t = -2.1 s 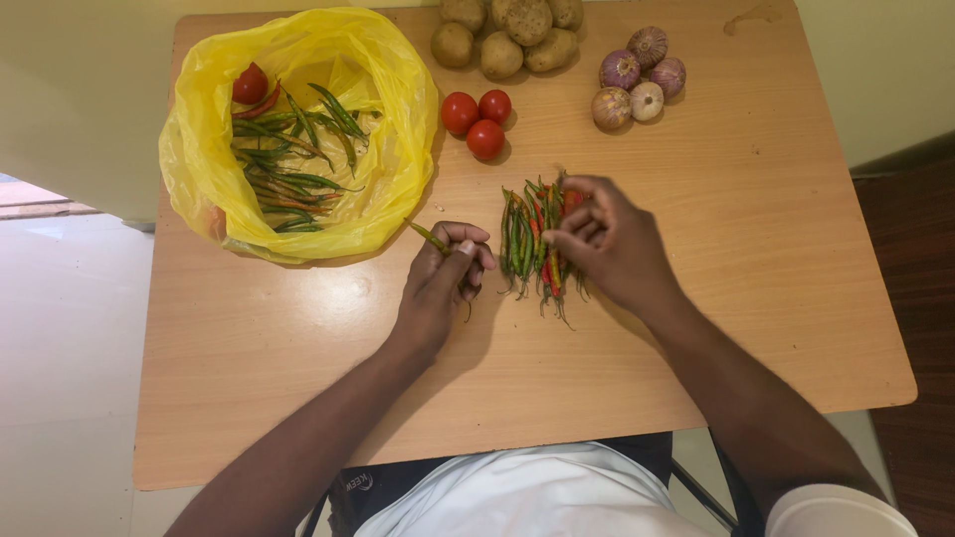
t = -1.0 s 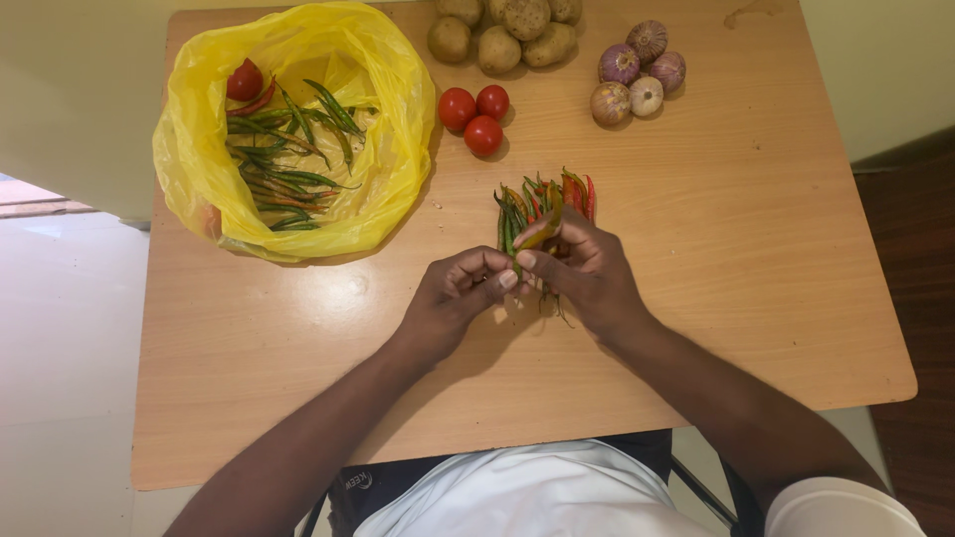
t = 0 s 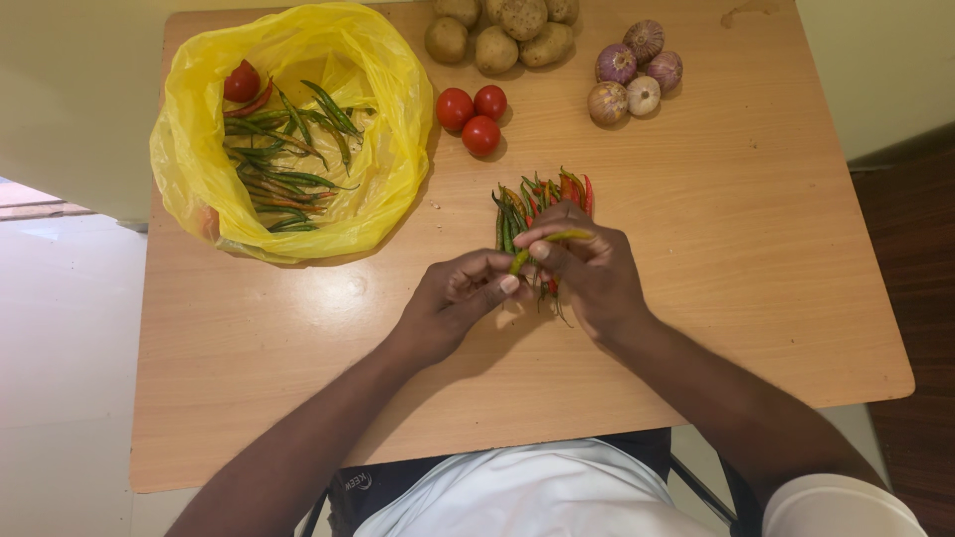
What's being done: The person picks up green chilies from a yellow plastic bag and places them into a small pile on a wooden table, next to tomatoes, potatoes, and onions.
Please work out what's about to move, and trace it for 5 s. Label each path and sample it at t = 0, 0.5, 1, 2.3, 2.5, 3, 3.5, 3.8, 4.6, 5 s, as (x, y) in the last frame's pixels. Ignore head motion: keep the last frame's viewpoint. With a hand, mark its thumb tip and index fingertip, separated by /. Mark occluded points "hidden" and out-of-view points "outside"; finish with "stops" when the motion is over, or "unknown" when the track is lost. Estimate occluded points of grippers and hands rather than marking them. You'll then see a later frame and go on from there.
olive-green chili: (542, 242) (533, 243) (535, 238) (498, 219) (517, 227) stops
left hand: (510, 286)/(523, 274) (515, 297)/(512, 289) (503, 281)/(516, 273) (500, 266)/(481, 270) (524, 264)/(498, 265) (500, 253)/(487, 249) (382, 192)/(376, 170) (257, 197)/(257, 173) (274, 186)/(281, 168) (210, 136)/(215, 128)
right hand: (536, 249)/(525, 243) (532, 256)/(520, 253) (509, 281)/(501, 268) (602, 184)/(588, 190) (605, 182)/(593, 188) (598, 170)/(596, 178) (568, 193)/(574, 200) (569, 193)/(575, 197) (556, 208)/(561, 211) (558, 220)/(560, 223)

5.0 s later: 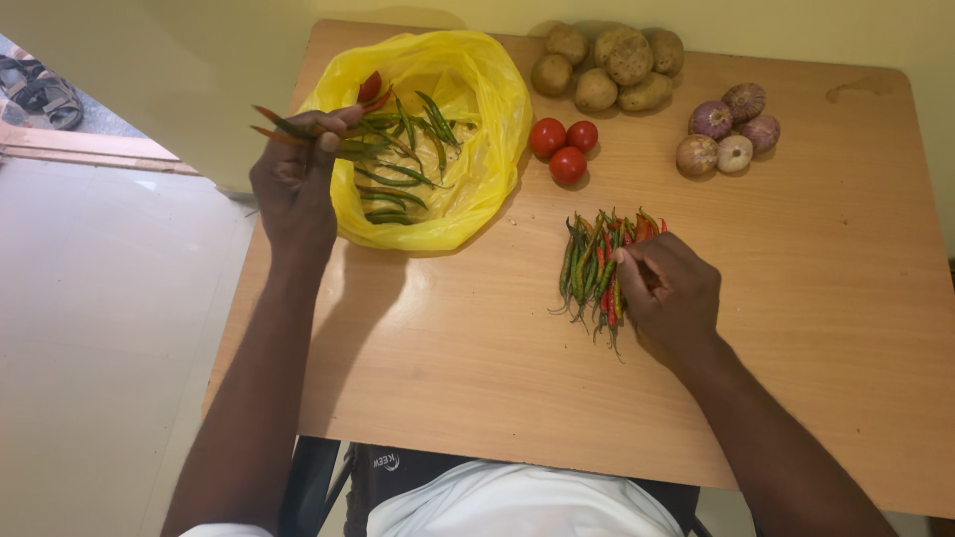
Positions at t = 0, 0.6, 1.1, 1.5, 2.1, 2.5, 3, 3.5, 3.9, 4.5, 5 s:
light green chili with orange tip: (310, 136) (553, 252) (555, 254) (629, 247) (623, 266) (624, 264) (611, 273) stops
long orange and dark green chili: (291, 127) (531, 220) (537, 233) (549, 234) (556, 254) (546, 248) (540, 254) (536, 255) (536, 256) (549, 264) (556, 262)
orange chili: (282, 137) (526, 231) (524, 240) (534, 250) (536, 269) (526, 271) (523, 276) (521, 276) (517, 276) (529, 282) (533, 281)
left hand: (336, 131)/(340, 125) (557, 251)/(572, 238) (563, 268)/(567, 256) (562, 265)/(562, 270) (574, 288)/(573, 285) (573, 298)/(560, 287) (572, 303)/(558, 294) (572, 302)/(558, 293) (573, 294)/(557, 289) (578, 299)/(572, 300) (572, 291)/(578, 296)
right hand: (621, 254)/(622, 257) (568, 287)/(578, 266) (581, 282)/(583, 257) (615, 266)/(608, 245) (596, 282)/(581, 274) (598, 281)/(584, 279) (636, 256)/(608, 265) (607, 268)/(586, 267) (591, 278)/(574, 276) (634, 263)/(618, 263) (612, 270)/(607, 265)

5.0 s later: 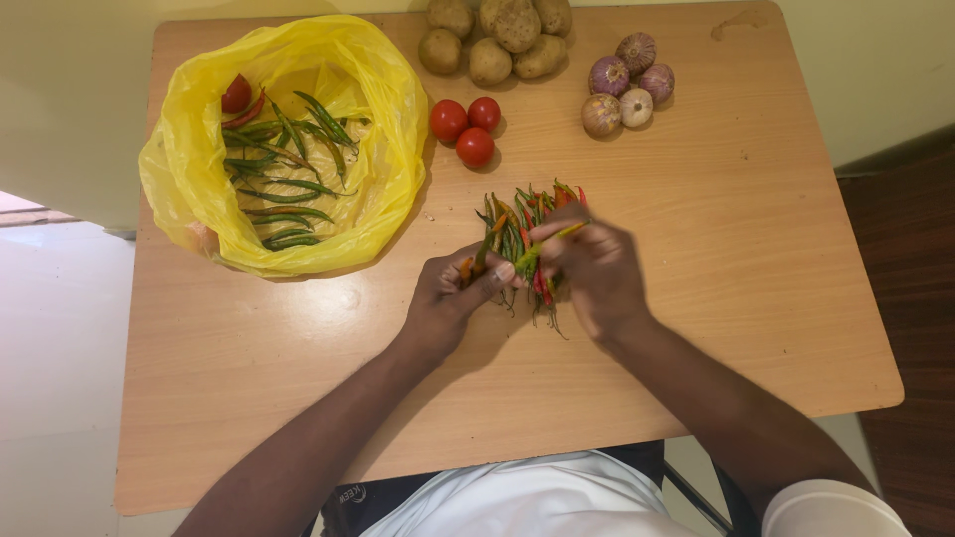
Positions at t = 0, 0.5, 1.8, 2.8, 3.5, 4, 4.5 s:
long orange and dark green chili: (485, 246) (469, 242) (473, 240) (492, 207) (546, 220) (550, 232) (556, 248)
orange chili: (466, 270) (452, 269) (456, 265) (466, 245) (474, 262) (472, 268) (462, 272)
left hand: (506, 273)/(515, 276) (509, 280)/(495, 279) (513, 282)/(503, 277) (487, 255)/(524, 251) (508, 276)/(515, 280) (516, 287)/(510, 281) (515, 291)/(499, 289)
right hand: (542, 244)/(536, 239) (528, 264)/(514, 261) (539, 244)/(530, 233) (544, 245)/(540, 230) (538, 254)/(525, 250) (533, 267)/(523, 262) (517, 281)/(509, 275)

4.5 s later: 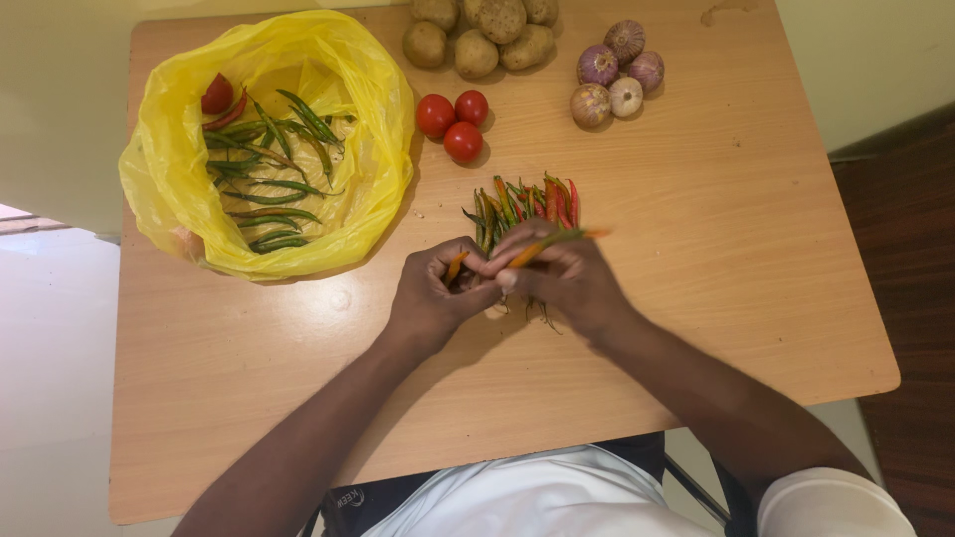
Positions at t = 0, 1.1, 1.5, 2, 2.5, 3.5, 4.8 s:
long orange and dark green chili: (548, 242) (554, 230) (557, 232) (547, 232) (550, 234) (549, 217) (506, 191)
orange chili: (454, 268) (457, 274) (458, 276) (453, 272) (453, 267) (461, 271) (540, 213)
left hand: (508, 286)/(492, 285) (508, 279)/(501, 282) (501, 273)/(503, 282) (506, 281)/(494, 280) (508, 283)/(491, 278) (503, 274)/(501, 282) (485, 263)/(491, 227)
right hand: (509, 275)/(501, 269) (546, 233)/(536, 233) (579, 205)/(569, 206) (598, 197)/(574, 206) (549, 231)/(536, 235) (539, 238)/(527, 226) (518, 264)/(519, 252)

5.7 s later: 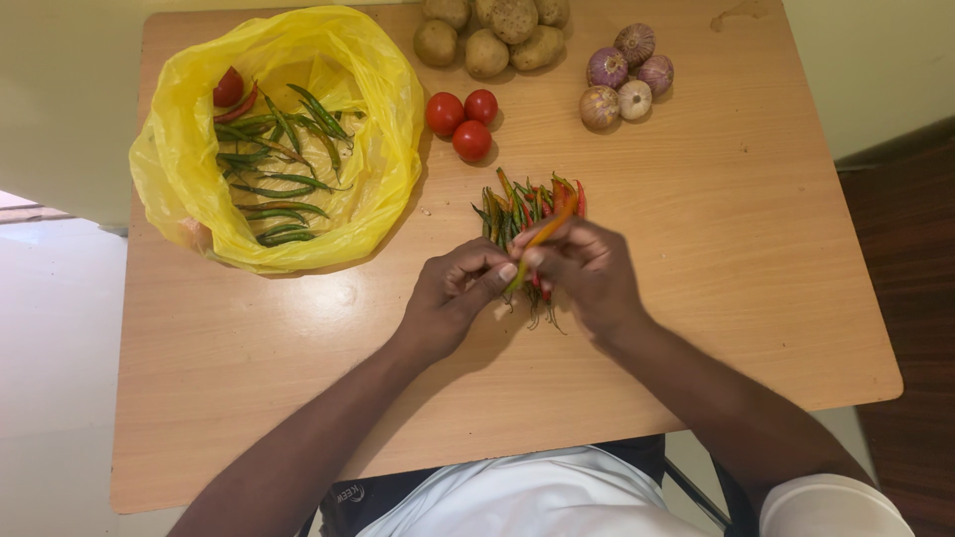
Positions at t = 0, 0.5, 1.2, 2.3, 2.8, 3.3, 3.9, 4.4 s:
orange chili: (548, 230) (554, 240) (600, 232) (604, 226) (615, 227) (616, 228) (594, 223) (583, 234)
left hand: (508, 273)/(517, 276) (508, 273)/(520, 270) (515, 278)/(514, 270) (524, 261)/(528, 245) (521, 260)/(529, 262) (524, 274)/(516, 259) (525, 262)/(509, 252) (539, 266)/(516, 247)
right hand: (532, 253)/(528, 239) (515, 271)/(505, 263) (522, 263)/(506, 259) (533, 247)/(521, 242) (539, 247)/(524, 241) (546, 238)/(533, 238) (599, 190)/(568, 205) (621, 179)/(590, 198)

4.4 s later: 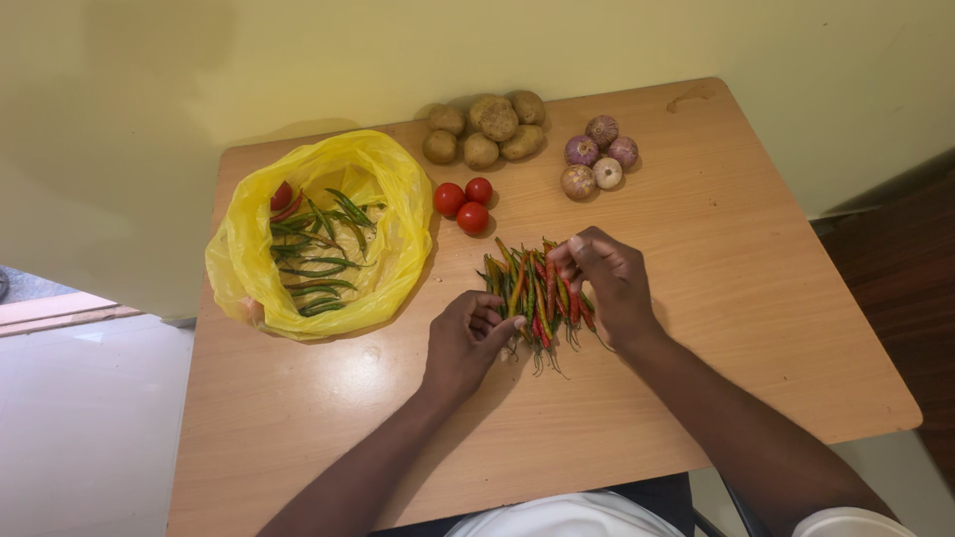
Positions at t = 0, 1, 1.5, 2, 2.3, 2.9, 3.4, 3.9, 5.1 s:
orange chili: (518, 286) (467, 286) stops
small bunch of green and yellowish chilies: hidden hidden hidden hidden (290, 196) (478, 308) (492, 304) (483, 324) (482, 318)
left hand: (521, 321)/(501, 306) (310, 218)/(327, 198) (327, 239)/(340, 223) (306, 214)/(318, 200) (315, 203)/(303, 183) (480, 319)/(469, 302) (469, 365)/(490, 293) (487, 359)/(501, 321) (465, 316)/(482, 319)
right hand: (577, 242)/(556, 260) (508, 305)/(512, 306) (505, 312)/(507, 311) (503, 317)/(505, 316) (502, 319)/(503, 315) (492, 317)/(491, 296) (514, 303)/(513, 289) (506, 319)/(505, 307) (512, 315)/(506, 306)

